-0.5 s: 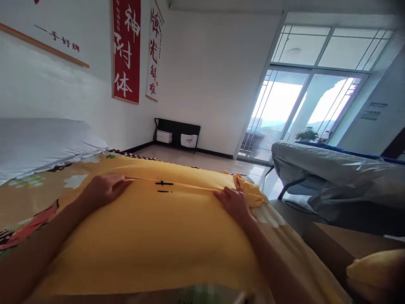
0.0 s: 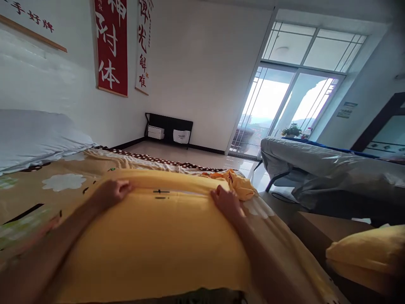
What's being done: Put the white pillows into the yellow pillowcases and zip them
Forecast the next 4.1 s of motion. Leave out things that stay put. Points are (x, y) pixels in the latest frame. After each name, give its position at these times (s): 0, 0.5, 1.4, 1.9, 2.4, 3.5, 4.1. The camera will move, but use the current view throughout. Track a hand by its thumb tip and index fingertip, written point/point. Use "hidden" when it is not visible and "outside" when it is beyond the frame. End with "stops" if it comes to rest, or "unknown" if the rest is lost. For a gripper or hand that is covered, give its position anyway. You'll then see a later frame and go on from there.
yellow pillowcase with white pillow inside: (155, 232) (154, 234) (158, 228) (159, 228) (157, 223) (160, 233) (161, 234)
right hand: (215, 185)/(219, 192) (222, 199)/(221, 202) (221, 208)/(218, 209) (215, 211)/(210, 206) (188, 229)/(184, 216) (112, 210)/(115, 210) (114, 210)/(114, 210)

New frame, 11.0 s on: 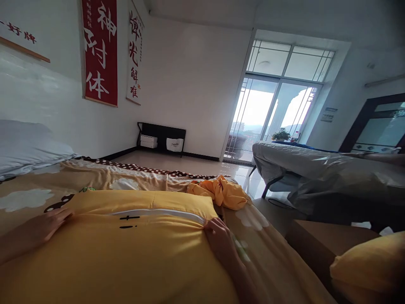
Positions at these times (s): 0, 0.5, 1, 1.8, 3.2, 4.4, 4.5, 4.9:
yellow pillowcase with white pillow inside: (127, 252) (126, 253) (125, 254) (140, 235) (147, 234) (141, 235) (140, 237) (138, 237)
right hand: (208, 227)/(204, 234) (206, 226)/(200, 219) (204, 227)/(206, 223) (209, 221)/(218, 232) (215, 232)/(217, 238) (206, 230)/(200, 229) (207, 229)/(203, 229) (209, 229)/(206, 234)

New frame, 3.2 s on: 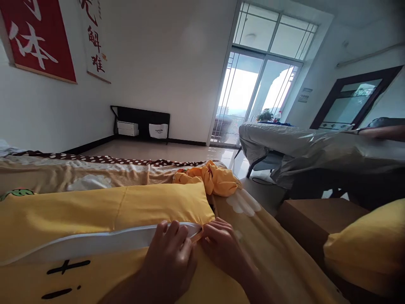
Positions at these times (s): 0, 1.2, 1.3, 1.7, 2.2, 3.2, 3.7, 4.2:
yellow pillowcase with white pillow inside: (104, 266) (90, 273) (90, 275) (89, 275) (95, 290) (98, 299) (96, 291) (95, 288)
left hand: (192, 246)/(189, 255) (139, 253)/(151, 253) (135, 260)/(146, 261) (186, 235)/(192, 238) (188, 230)/(192, 234) (193, 229)/(194, 232) (193, 229)/(193, 228) (200, 233)/(200, 229)
right hand: (207, 237)/(210, 247) (195, 236)/(188, 237) (196, 234)/(191, 234) (199, 234)/(195, 240) (200, 236)/(193, 240) (211, 249)/(195, 241) (203, 228)/(194, 220) (202, 229)/(197, 237)

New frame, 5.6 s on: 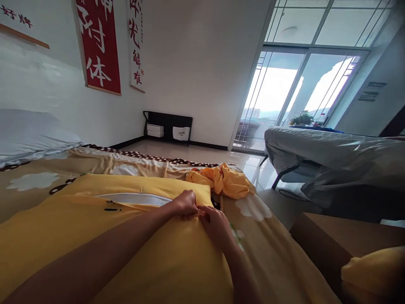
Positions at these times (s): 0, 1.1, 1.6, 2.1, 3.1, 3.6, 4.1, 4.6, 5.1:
yellow pillowcase with white pillow inside: (117, 241) (120, 237) (118, 238) (117, 233) (119, 237) (118, 237) (116, 239) (110, 238) (107, 241)
left hand: (193, 214)/(194, 217) (199, 215)/(193, 212) (193, 211)/(194, 213) (194, 211)/(193, 208) (191, 207)/(194, 211) (181, 202)/(180, 205) (153, 198)/(151, 201) (154, 203)/(154, 206) (149, 199)/(149, 203)
right hand: (202, 216)/(194, 206) (200, 213)/(194, 209) (201, 213)/(194, 210) (201, 212)/(193, 212) (202, 212)/(195, 213) (202, 213)/(195, 210) (199, 212)/(193, 206) (171, 229)/(167, 214) (163, 233)/(163, 214)

